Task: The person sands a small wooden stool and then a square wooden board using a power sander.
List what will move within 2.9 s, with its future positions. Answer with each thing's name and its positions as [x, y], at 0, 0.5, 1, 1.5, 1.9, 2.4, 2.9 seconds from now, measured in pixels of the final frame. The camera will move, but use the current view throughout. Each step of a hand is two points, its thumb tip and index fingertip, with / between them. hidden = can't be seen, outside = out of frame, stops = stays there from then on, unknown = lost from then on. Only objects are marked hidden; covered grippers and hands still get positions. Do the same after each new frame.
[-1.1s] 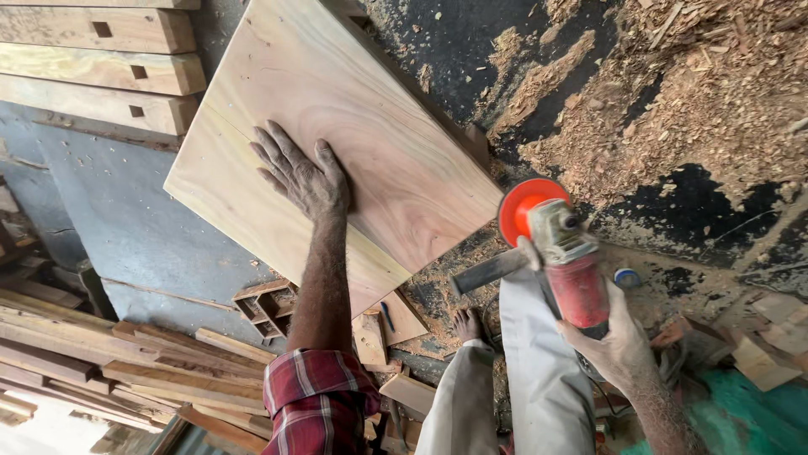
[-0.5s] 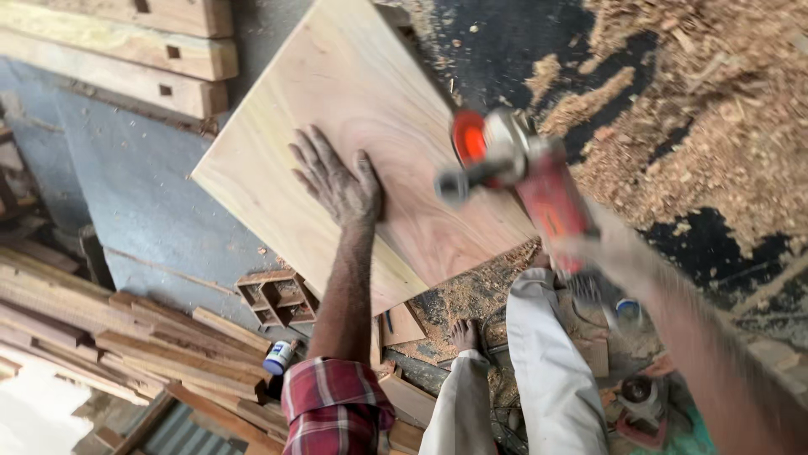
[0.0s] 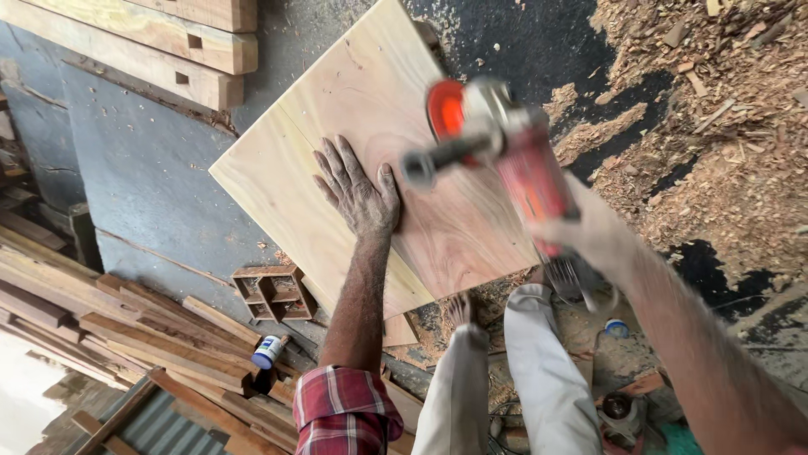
red power sander with orange disc: [513, 145] [457, 48] [449, 76] [561, 281] [586, 304] [569, 275] [487, 70]
right hand: [526, 223]/[528, 184] [480, 147]/[495, 93] [462, 175]/[499, 101] [542, 347]/[594, 302] [568, 368]/[609, 325] [560, 346]/[582, 297] [487, 145]/[501, 94]

